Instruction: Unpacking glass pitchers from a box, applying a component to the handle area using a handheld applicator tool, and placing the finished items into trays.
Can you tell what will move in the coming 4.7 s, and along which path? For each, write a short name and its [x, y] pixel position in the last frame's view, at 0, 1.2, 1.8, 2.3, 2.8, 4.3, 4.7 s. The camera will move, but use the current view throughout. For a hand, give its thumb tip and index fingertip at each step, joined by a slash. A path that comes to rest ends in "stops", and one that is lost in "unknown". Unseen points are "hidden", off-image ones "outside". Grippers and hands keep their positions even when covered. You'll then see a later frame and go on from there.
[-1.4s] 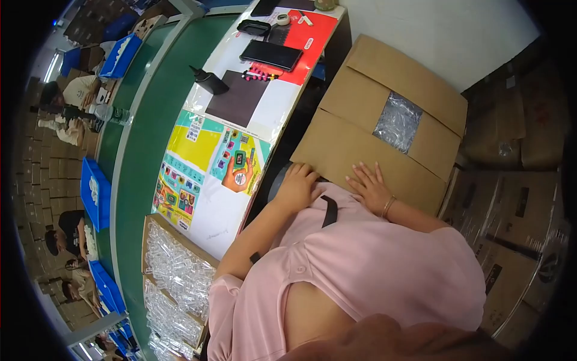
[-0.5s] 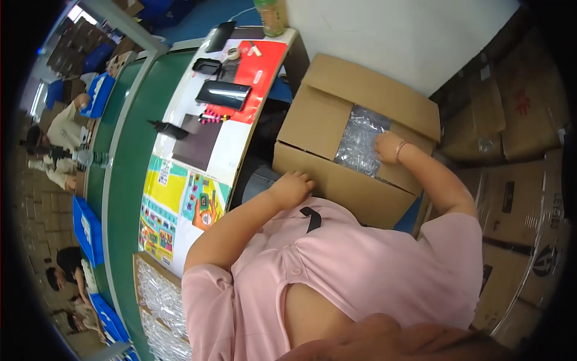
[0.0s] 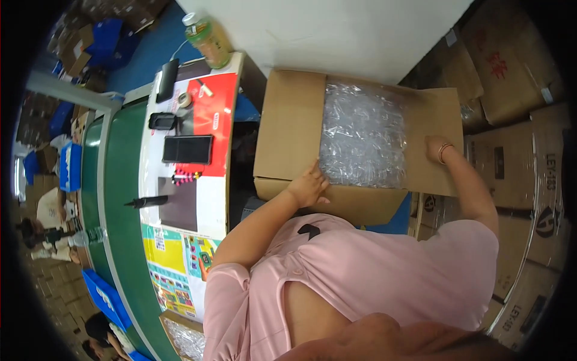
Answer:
brown cardboard box: [356, 144] [172, 328] stops
clear glass pitcher: hidden [376, 141] [274, 188] [270, 198] [170, 207] [60, 310] [154, 261]
clear glass pitcher: hidden [353, 155] [274, 208] [257, 225] [179, 275] [118, 336] [117, 346]
clear glass pitcher: hidden [333, 159] [284, 224] [258, 235] [190, 287] [135, 333] [133, 343]
clear glass pitcher: hidden [317, 156] [304, 233] [271, 232] [206, 276] [171, 295] [168, 301]
clear plastic bag: hidden hidden hidden hidden [162, 229] [63, 313] [143, 266]
clear plastic bag: hidden hidden hidden hidden [182, 267] [120, 326] [119, 335]
left hand: [328, 199]/[325, 181] [327, 201]/[312, 143] [252, 277]/[205, 248] [229, 314]/[180, 294] [214, 306]/[184, 312] [138, 328]/[112, 332] [124, 335]/[105, 334]
right hand: [429, 149]/[429, 146] [382, 168]/[391, 121] [280, 153]/[275, 163] [293, 140]/[286, 148] [166, 162]/[146, 133] unknown

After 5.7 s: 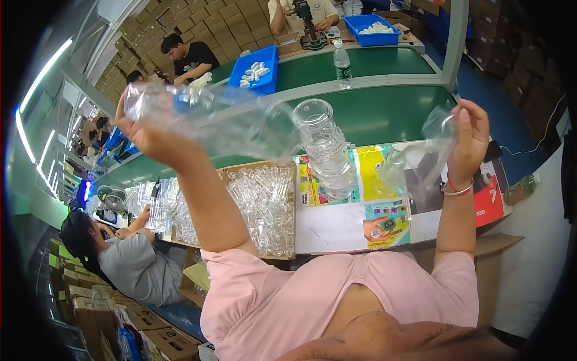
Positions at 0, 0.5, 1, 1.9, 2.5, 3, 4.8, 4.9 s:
clear glass pitcher: [319, 129] [318, 125] [324, 120] [326, 113] [449, 112] [396, 212] [376, 199] [376, 199]
clear plastic bag: [428, 158] [369, 183] [372, 169] [372, 171] [473, 152] [417, 233] [375, 206] [370, 205]
clear plastic bag: [221, 117] [312, 205] [318, 205] [316, 201] [309, 198] [305, 194] [288, 220] [297, 218]
left hand: [139, 99]/[133, 93] [324, 160]/[311, 127] [340, 158]/[319, 133] [330, 158]/[319, 123] [334, 171]/[321, 126] [326, 160]/[313, 130] [313, 184]/[305, 157] [328, 187]/[317, 148]
right hand: [467, 113]/[458, 104] [325, 140]/[322, 92] [334, 129]/[319, 89] [327, 119]/[327, 77] [522, 87]/[516, 44] [404, 217]/[409, 187] [352, 162]/[352, 128] [336, 164]/[330, 129]

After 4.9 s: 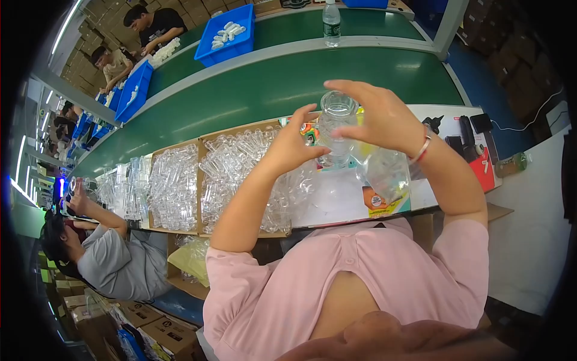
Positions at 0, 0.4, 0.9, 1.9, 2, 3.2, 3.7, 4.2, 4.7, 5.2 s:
clear glass pitcher: [339, 119] [367, 62] [396, 45] [401, 134] stops
clear glass pitcher: [337, 154] [337, 154] [337, 154] [337, 154] [337, 154] [337, 154] [337, 154] [337, 154] [328, 150] [347, 212]
clear plastic bag: [388, 173] [426, 110] [442, 104] [422, 146] [424, 148] hidden hidden hidden hidden hidden
clear plastic bag: [293, 190] [299, 185] [197, 166] hidden hidden hidden hidden hidden hidden hidden
left hand: [327, 152]/[312, 108] [335, 150]/[315, 97] [154, 144]/[156, 127] [231, 263]/[229, 264] [231, 262]/[229, 263] [200, 264]/[198, 259] [195, 243]/[195, 243] [316, 162]/[308, 119] [329, 150]/[323, 116] [342, 200]/[330, 162]
right hand: [345, 125]/[339, 84] [407, 8]/outside [448, 4]/outside [388, 85]/[386, 68] [398, 86]/[397, 70] [340, 265]/[331, 257] [453, 308]/[446, 297] [423, 249]/[436, 241] [423, 246]/[435, 240] [404, 206]/[415, 188]

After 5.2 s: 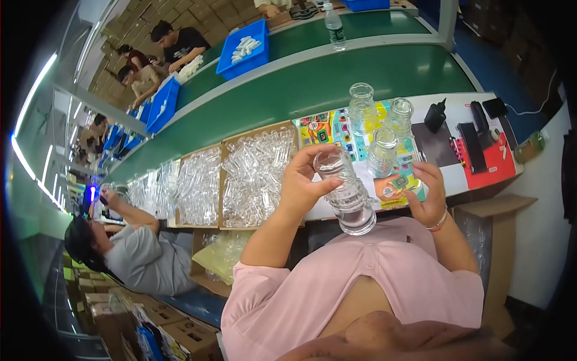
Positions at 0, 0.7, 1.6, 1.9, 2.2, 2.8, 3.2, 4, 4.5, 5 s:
brown cardboard box: [487, 244] [487, 244] [487, 244] [487, 244] [487, 244] [487, 244] [487, 244] [494, 313] [484, 317] [491, 299]
clear glass pitcher: [382, 152] [382, 152] [382, 152] [382, 152] [385, 158] [354, 140] [360, 140] hidden hidden hidden
clear glass pitcher: [345, 191] [347, 174] [332, 168] [324, 137] [315, 136] [314, 132] [314, 132] hidden hidden hidden
left hand: [340, 181]/[329, 146] [356, 191]/[346, 151] [341, 170]/[325, 128] [331, 140]/[314, 104] [318, 136]/[304, 106] [309, 144]/[289, 113] [348, 172]/[348, 155] [443, 256]/[462, 253] [454, 232]/[466, 232] [454, 216]/[455, 209]
right hand: [410, 190]/[418, 170] [357, 194]/[366, 159] [346, 182]/[352, 147] [379, 174]/[384, 151] [393, 159]/[409, 132] [348, 155]/[364, 120] [435, 222]/[448, 205] [456, 293]/[467, 293] [457, 299]/[463, 311] [458, 307]/[462, 314]

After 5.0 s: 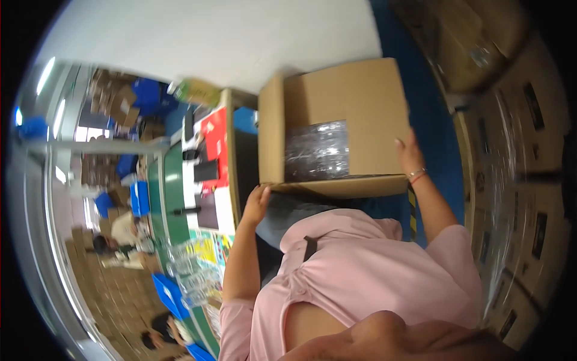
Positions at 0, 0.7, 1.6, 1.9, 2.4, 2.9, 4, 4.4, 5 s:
brown cardboard box: [334, 135] [310, 139] [325, 134] [326, 131] [371, 113] [322, 132] [279, 142] stops
left hand: [266, 189]/[265, 182] [295, 184]/[284, 171] [304, 204]/[295, 178] [305, 206]/[297, 180] unknown
right hand: [397, 141]/[410, 126] [427, 120]/[439, 111] [441, 108]/[454, 99] [446, 99]/[457, 87] [454, 85]/[462, 69] [470, 69]/[474, 48] [230, 170]/[215, 161] [228, 274]/[214, 281] [228, 267]/[209, 255]

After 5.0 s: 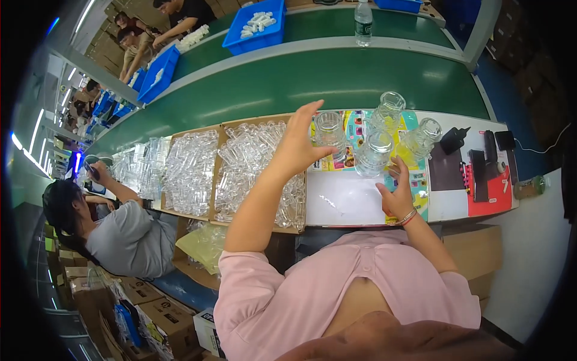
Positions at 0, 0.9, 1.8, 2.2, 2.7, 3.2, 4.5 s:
clear glass pitcher: [329, 134] [324, 120] [329, 119] [329, 129] stops
left hand: [332, 144]/[319, 101] [327, 122]/[303, 85] [329, 119]/[311, 85] [327, 137]/[311, 104] [357, 177]/[335, 151] [380, 170]/[355, 146] [302, 198]/[297, 185]
right hand: [380, 185]/[398, 157] [380, 183]/[391, 158] [380, 181]/[390, 158] [382, 179]/[392, 157] [413, 208]/[420, 192] [418, 209]/[423, 196] [450, 189]/[465, 173]

